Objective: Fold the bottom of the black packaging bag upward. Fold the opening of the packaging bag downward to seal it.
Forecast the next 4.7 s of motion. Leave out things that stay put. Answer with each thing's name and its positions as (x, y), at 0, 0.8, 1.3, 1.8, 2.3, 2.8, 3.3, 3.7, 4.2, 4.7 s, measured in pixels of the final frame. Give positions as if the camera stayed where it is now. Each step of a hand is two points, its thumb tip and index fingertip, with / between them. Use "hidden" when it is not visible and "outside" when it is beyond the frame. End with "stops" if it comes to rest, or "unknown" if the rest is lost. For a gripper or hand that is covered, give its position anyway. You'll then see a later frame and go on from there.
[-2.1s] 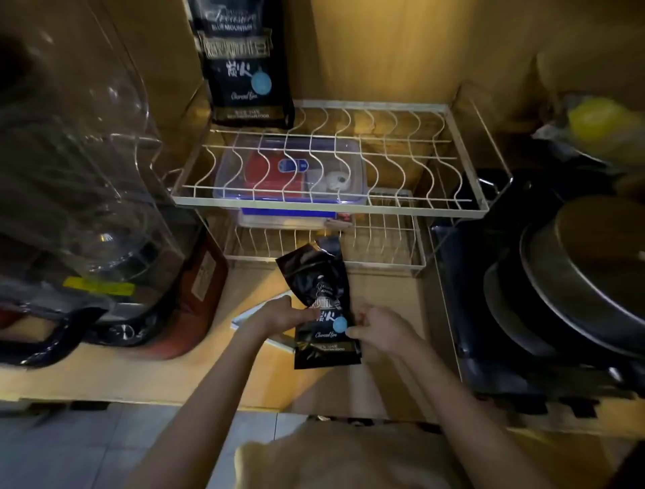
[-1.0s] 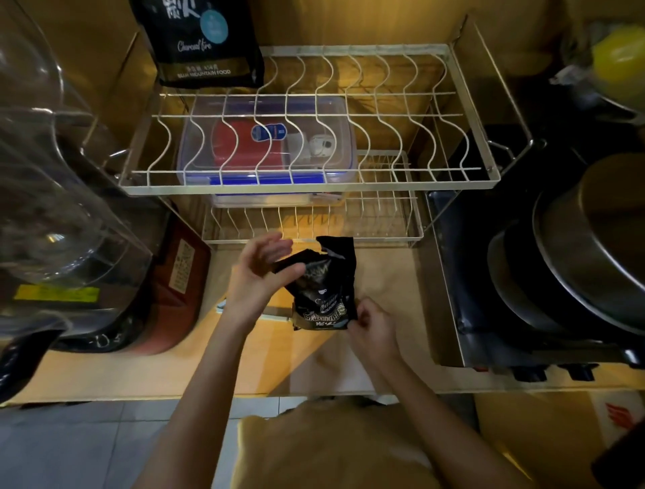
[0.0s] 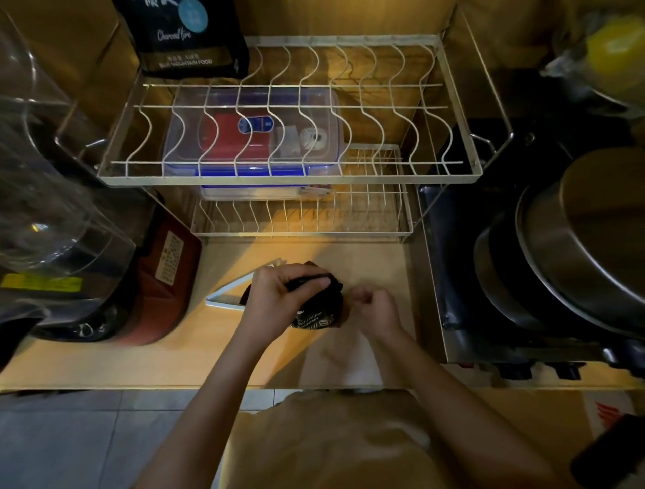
opened black coffee bag: (319, 305) (319, 303) (313, 276) (311, 261) (311, 285) (314, 288) (317, 276) (330, 284) (324, 286) (336, 288)
left hand: (324, 280)/(333, 272) (319, 275)/(325, 263) (329, 221)/(332, 225) (285, 314)/(277, 300) (290, 316)/(279, 306) (289, 324)/(280, 318) (291, 321)/(282, 319) (298, 315)/(288, 311) (300, 310)/(289, 308) (298, 309)/(291, 304)
right hand: (356, 305)/(348, 301) (345, 295)/(335, 298) (345, 315)/(344, 304) (341, 291)/(348, 287) (278, 257)/(272, 257) (276, 264)/(273, 261) (282, 265)/(277, 263) (298, 272)/(297, 267) (294, 252)/(293, 262) (299, 264)/(300, 270)

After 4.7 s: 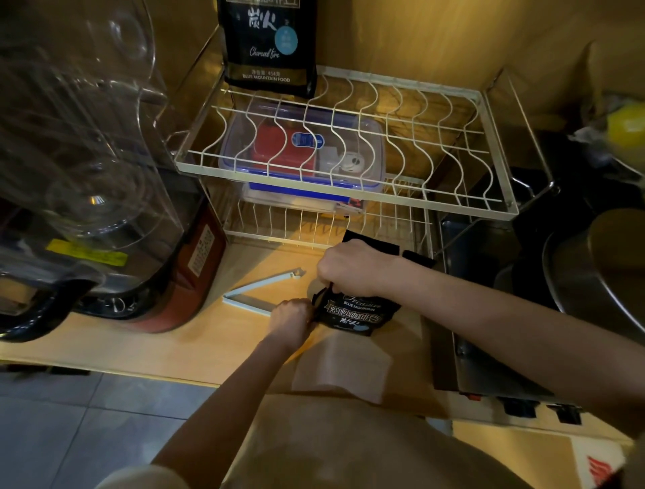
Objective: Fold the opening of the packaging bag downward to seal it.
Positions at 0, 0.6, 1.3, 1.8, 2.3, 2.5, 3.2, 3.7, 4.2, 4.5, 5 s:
opened black coffee bag: (359, 302) (365, 302) (369, 292) (373, 288) (372, 292) (374, 291) (362, 291) (361, 291) (354, 285) (353, 282) (348, 280)
left hand: (315, 319)/(307, 314) (319, 320)/(320, 321) (333, 325)/(318, 321) (356, 317)/(335, 290) (355, 315)/(334, 291) (356, 315)/(337, 290) (342, 315)/(327, 297) (332, 299)/(331, 293) (331, 285)/(327, 285) (330, 278)/(329, 275) (334, 277)/(321, 249)
right hand: (333, 273)/(332, 279) (334, 262)/(330, 261) (353, 244)/(348, 246) (351, 254)/(350, 247) (353, 254)/(347, 248) (358, 250)/(353, 250) (348, 267)/(339, 259) (344, 270)/(336, 259) (365, 265)/(360, 256) (383, 269)/(377, 260) (369, 297)/(371, 268)

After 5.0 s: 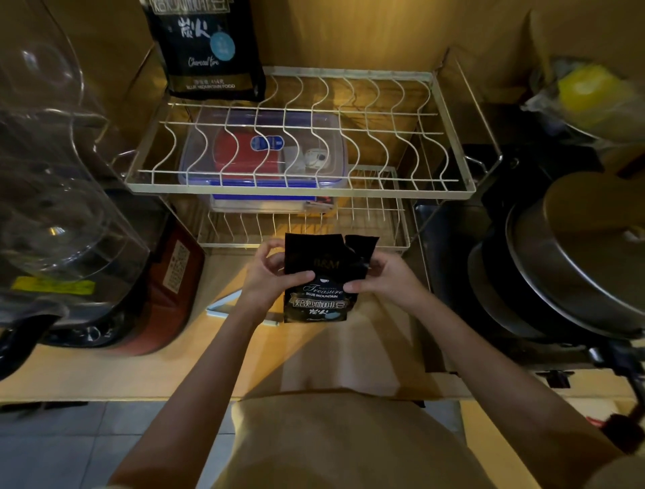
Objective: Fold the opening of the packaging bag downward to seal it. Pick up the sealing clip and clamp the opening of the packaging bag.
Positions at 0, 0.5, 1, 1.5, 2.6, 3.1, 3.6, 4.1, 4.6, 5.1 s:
opened black coffee bag: (324, 277) (325, 278) (320, 273) (318, 276) (316, 293) (315, 294) (316, 299) (316, 300) (314, 303) (321, 305)
light blue sealing clip: (228, 307) (228, 307) (228, 307) (228, 307) (228, 307) (228, 287) (295, 275) (316, 280) (323, 282) (339, 280)
left hand: (309, 277)/(292, 250) (318, 270)/(319, 264) (299, 258)/(304, 263) (299, 259)/(299, 248) (223, 320)/(228, 306) (217, 321)/(219, 317) (272, 281)/(276, 266) (292, 279)/(297, 258) (289, 282)/(296, 268) (329, 286)/(334, 259)
right hand: (346, 291)/(345, 262) (343, 279)/(343, 268) (348, 259)/(341, 265) (348, 257)/(343, 245) (343, 273)/(340, 266) (345, 276)/(342, 270) (343, 278)/(339, 273) (343, 275)/(345, 269) (347, 293)/(348, 268) (350, 291)/(352, 270)

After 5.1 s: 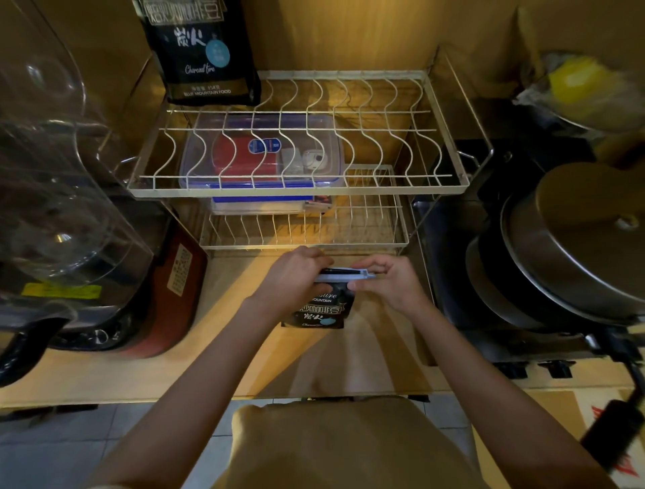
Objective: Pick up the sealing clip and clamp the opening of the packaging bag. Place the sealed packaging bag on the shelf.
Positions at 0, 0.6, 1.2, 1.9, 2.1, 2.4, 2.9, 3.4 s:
opened black coffee bag: (322, 302) (326, 302) (326, 302) (315, 301) (312, 302) (309, 278) (291, 87) outside
light blue sealing clip: (338, 276) (345, 273) (345, 275) (318, 278) (311, 279) (306, 241) outside outside
left hand: (330, 284)/(334, 257) (334, 276)/(332, 264) (331, 276)/(333, 263) (294, 341)/(279, 291) (297, 334)/(283, 296) (290, 322)/(282, 281) (258, 168)/(247, 116) (264, 42)/outside
right hand: (351, 288)/(352, 268) (355, 277)/(360, 268) (351, 288)/(355, 262) (334, 330)/(337, 295) (335, 333)/(336, 294) (338, 314)/(334, 273) (339, 156)/(333, 91) (318, 49)/outside

